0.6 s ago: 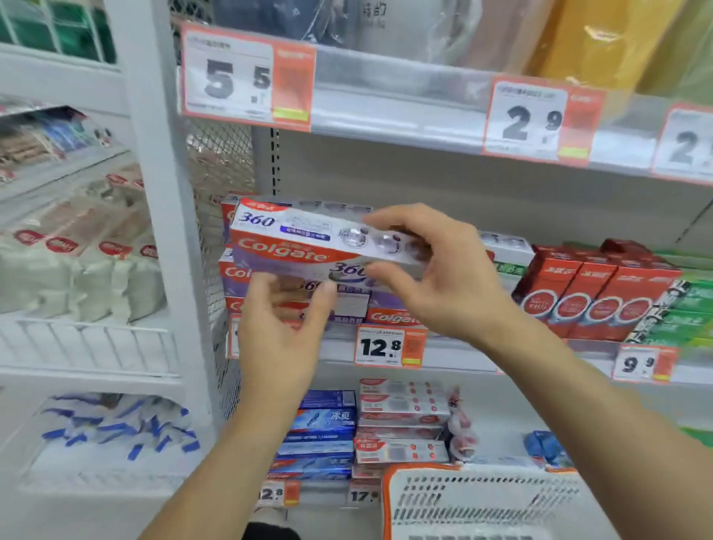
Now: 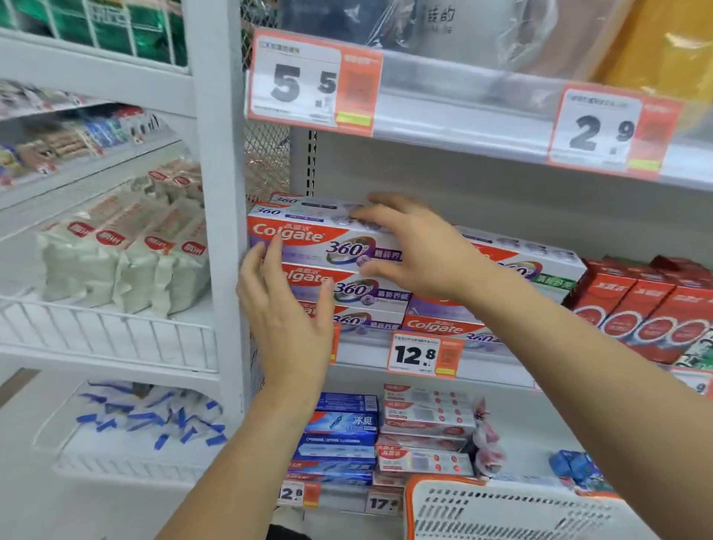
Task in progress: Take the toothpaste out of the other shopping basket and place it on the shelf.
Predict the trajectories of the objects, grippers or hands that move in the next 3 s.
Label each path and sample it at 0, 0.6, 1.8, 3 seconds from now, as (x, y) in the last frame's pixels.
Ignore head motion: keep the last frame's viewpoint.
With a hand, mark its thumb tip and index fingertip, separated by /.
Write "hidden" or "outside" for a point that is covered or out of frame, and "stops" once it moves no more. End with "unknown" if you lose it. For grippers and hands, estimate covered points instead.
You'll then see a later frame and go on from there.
purple and white Colgate 360 toothpaste box: (329, 239) (339, 239) (345, 240) (346, 242)
left hand: (326, 277)/(275, 240) (339, 274)/(313, 241) (395, 272)/(405, 201) (498, 295)/(495, 224)
right hand: (360, 267)/(352, 214) (376, 276)/(365, 210) (456, 286)/(450, 227) (614, 292)/(622, 254)

